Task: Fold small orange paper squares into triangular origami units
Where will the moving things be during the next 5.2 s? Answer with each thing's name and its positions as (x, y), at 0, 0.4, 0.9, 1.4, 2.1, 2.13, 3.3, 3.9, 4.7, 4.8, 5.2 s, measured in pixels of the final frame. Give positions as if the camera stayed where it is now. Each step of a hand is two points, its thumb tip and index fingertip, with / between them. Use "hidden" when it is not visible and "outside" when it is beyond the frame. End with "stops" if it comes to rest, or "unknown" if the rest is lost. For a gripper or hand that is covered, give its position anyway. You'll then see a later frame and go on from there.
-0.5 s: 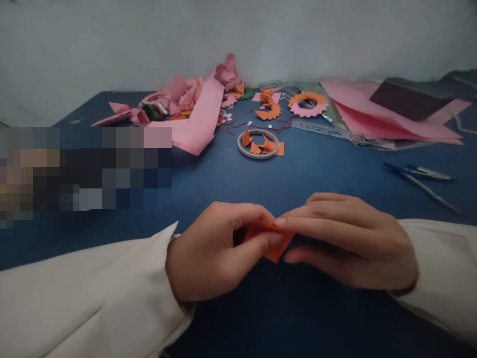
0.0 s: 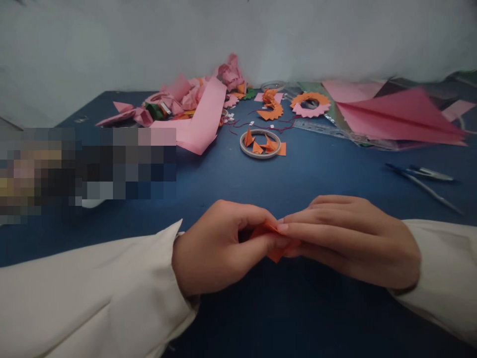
small orange paper square: (276, 241) (275, 247) (272, 232) (275, 230) (280, 256) (280, 256) (278, 264) (279, 266) (273, 251) (273, 249) (284, 242)
left hand: (278, 241)/(288, 256) (284, 244)/(290, 256) (281, 233)/(279, 243) (284, 235)/(278, 244) (285, 253)/(285, 273) (286, 254)/(283, 275) (287, 260)/(274, 282) (287, 262)/(277, 287) (286, 258)/(276, 275) (287, 259)/(276, 274) (283, 246)/(266, 259)
right hand: (294, 248)/(280, 232) (297, 247)/(280, 237) (292, 237)/(286, 243) (294, 236)/(280, 219) (307, 258)/(282, 242) (310, 259)/(282, 243) (319, 266)/(286, 248) (324, 272)/(290, 252) (310, 255)/(288, 246) (324, 260)/(290, 251) (299, 243)/(293, 219)

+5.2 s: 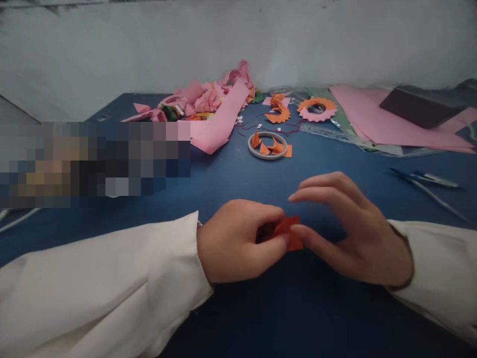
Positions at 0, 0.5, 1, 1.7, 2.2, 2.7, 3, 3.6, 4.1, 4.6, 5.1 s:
small orange paper square: (288, 233) (284, 234) (274, 217) (281, 248) (278, 244) (281, 238) (283, 236) (285, 232) (287, 225) (287, 227) (281, 219)
left hand: (287, 237)/(271, 248) (289, 220)/(279, 240) (296, 224)/(284, 238) (303, 247)/(285, 269) (299, 244)/(280, 266) (293, 231)/(277, 256) (287, 231)/(280, 255) (272, 233)/(282, 249) (275, 228)/(281, 236) (280, 233)/(284, 242) (285, 218)/(286, 243)
right hand: (302, 233)/(297, 211) (308, 233)/(291, 229) (303, 222)/(288, 219) (305, 247)/(287, 237) (301, 243)/(292, 235) (301, 235)/(294, 233) (300, 233)/(293, 229) (298, 237)/(291, 230) (302, 230)/(293, 225) (311, 225)/(299, 239) (300, 223)/(281, 207)

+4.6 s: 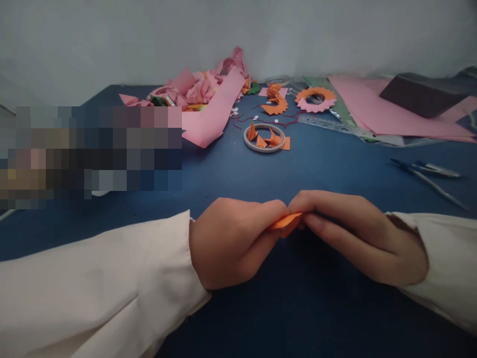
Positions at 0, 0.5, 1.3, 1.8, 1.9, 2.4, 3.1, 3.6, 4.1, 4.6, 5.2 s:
small orange paper square: (286, 223) (279, 215) (281, 229) (279, 200) (279, 195) (282, 192) (282, 192) (285, 200) (286, 198) (285, 190) (286, 195)
left hand: (278, 230)/(283, 239) (284, 214)/(285, 240) (286, 228)/(279, 254) (276, 214)/(277, 200) (268, 215)/(275, 193) (269, 204)/(266, 199) (277, 207)/(278, 202) (275, 210)/(267, 209) (272, 205)/(261, 209) (268, 209)/(265, 201) (277, 212)/(259, 210)
right hand: (312, 220)/(299, 235) (300, 218)/(279, 202) (306, 225)/(289, 222) (295, 207)/(293, 208) (298, 202)/(295, 205) (301, 195)/(296, 197) (302, 195)/(298, 199) (304, 196)/(298, 199) (303, 196)/(301, 201) (307, 192)/(305, 200) (303, 196)/(305, 203)

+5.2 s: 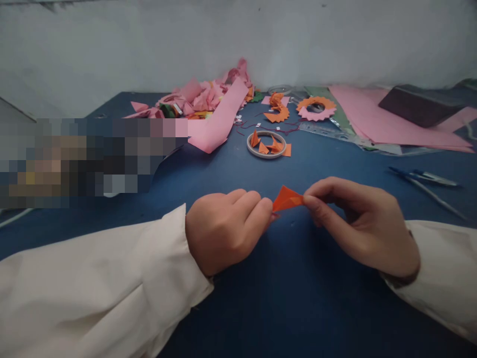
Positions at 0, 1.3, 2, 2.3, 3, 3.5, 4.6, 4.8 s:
small orange paper square: (286, 200) (286, 190) (285, 189) (279, 203) (279, 209) stops
left hand: (277, 216)/(260, 214) (267, 198)/(271, 195) (263, 197)/(268, 197) (264, 208)/(268, 209) (272, 205)/(273, 208) (271, 206)/(278, 209) stops
right hand: (302, 201)/(304, 208) (302, 200)/(302, 206) (304, 200)/(302, 202) (300, 209)/(289, 206) (288, 211)/(287, 212) (287, 210)/(286, 212) (288, 210)/(283, 210) (287, 211)/(281, 211)

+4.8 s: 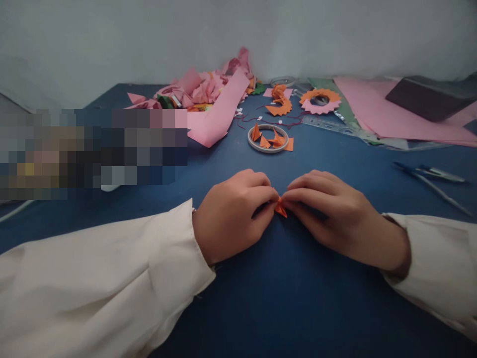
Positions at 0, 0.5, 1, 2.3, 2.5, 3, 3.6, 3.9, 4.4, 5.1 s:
left hand: (275, 203)/(279, 205) (274, 205)/(281, 208) (276, 210)/(281, 211) (268, 228)/(279, 217) (269, 234)/(281, 225) (268, 234)/(282, 219) (268, 234)/(277, 227) (270, 235)/(275, 229) (270, 247)/(285, 237) (269, 234)/(276, 224)
right hand: (289, 207)/(282, 206) (289, 209)/(282, 206) (292, 213)/(289, 212) (290, 211)/(287, 215) (290, 212)/(287, 214) (289, 212)/(286, 215) (308, 228)/(289, 235) (307, 230)/(289, 234) (304, 230)/(289, 230) (305, 233)/(287, 230)

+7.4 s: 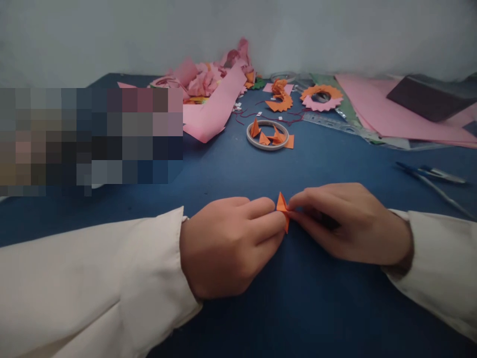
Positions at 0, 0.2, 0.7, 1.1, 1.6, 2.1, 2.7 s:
left hand: (277, 239)/(276, 240) (278, 237)/(281, 240) (280, 236)/(289, 230) (281, 240)/(296, 213) (283, 238)/(297, 220) (284, 239)/(294, 223) (286, 241)/(293, 228)
right hand: (297, 213)/(291, 212) (295, 214)/(292, 214) (304, 218)/(300, 224) (308, 215)/(305, 222) (307, 213)/(303, 220) (301, 213)/(299, 220) (300, 211)/(297, 214)

